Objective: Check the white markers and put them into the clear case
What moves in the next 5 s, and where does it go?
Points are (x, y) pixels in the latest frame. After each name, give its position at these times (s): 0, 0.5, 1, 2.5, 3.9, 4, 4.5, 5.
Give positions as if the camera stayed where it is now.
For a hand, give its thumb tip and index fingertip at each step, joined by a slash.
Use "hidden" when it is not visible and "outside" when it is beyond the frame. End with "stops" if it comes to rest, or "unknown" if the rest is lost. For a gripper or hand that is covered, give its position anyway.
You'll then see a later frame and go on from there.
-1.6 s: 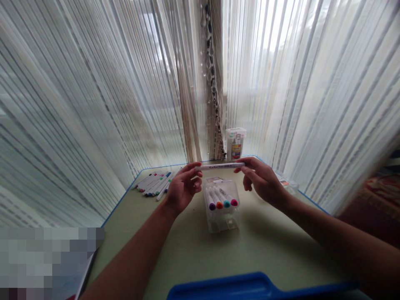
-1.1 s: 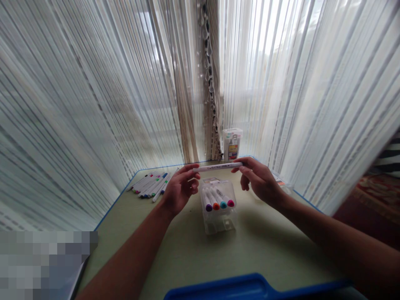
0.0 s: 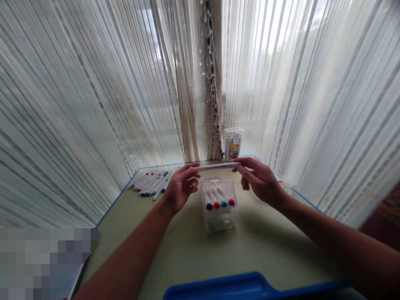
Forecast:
right hand: (238, 167)/(234, 164) (238, 167)/(234, 164) (237, 167)/(234, 164) (238, 166)/(238, 163) (237, 166)/(234, 163) (236, 167)/(234, 164) (234, 169)/(231, 166) (231, 171)/(229, 168)

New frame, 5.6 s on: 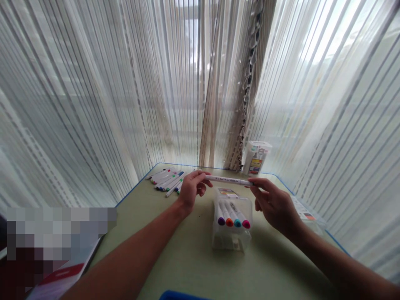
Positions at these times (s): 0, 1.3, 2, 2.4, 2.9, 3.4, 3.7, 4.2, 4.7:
white marker: (228, 180) (234, 177) (236, 177) (234, 177) (237, 177) (235, 177) (236, 177) stops
left hand: (206, 174)/(210, 176) (214, 178)/(216, 174) (214, 178)/(215, 174) (215, 176)/(214, 173) (216, 178)/(215, 174) (215, 176)/(215, 173) (216, 178)/(215, 173) (215, 178)/(214, 173) (218, 180)/(217, 175)
right hand: (252, 188)/(249, 183) (260, 184)/(258, 179) (260, 184)/(260, 180) (259, 184)/(259, 180) (260, 183)/(260, 181) (261, 185)/(258, 181) (259, 186)/(258, 179) stops

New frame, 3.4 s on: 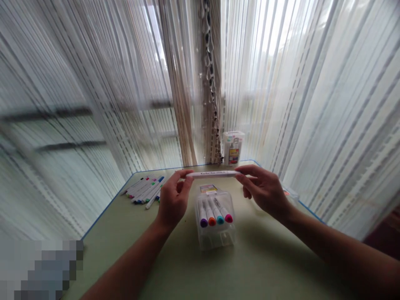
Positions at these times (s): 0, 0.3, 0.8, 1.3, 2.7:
left hand: (192, 177)/(193, 173) (194, 179)/(193, 174) (193, 179)/(193, 174) (196, 181)/(196, 175) (199, 183)/(197, 177)

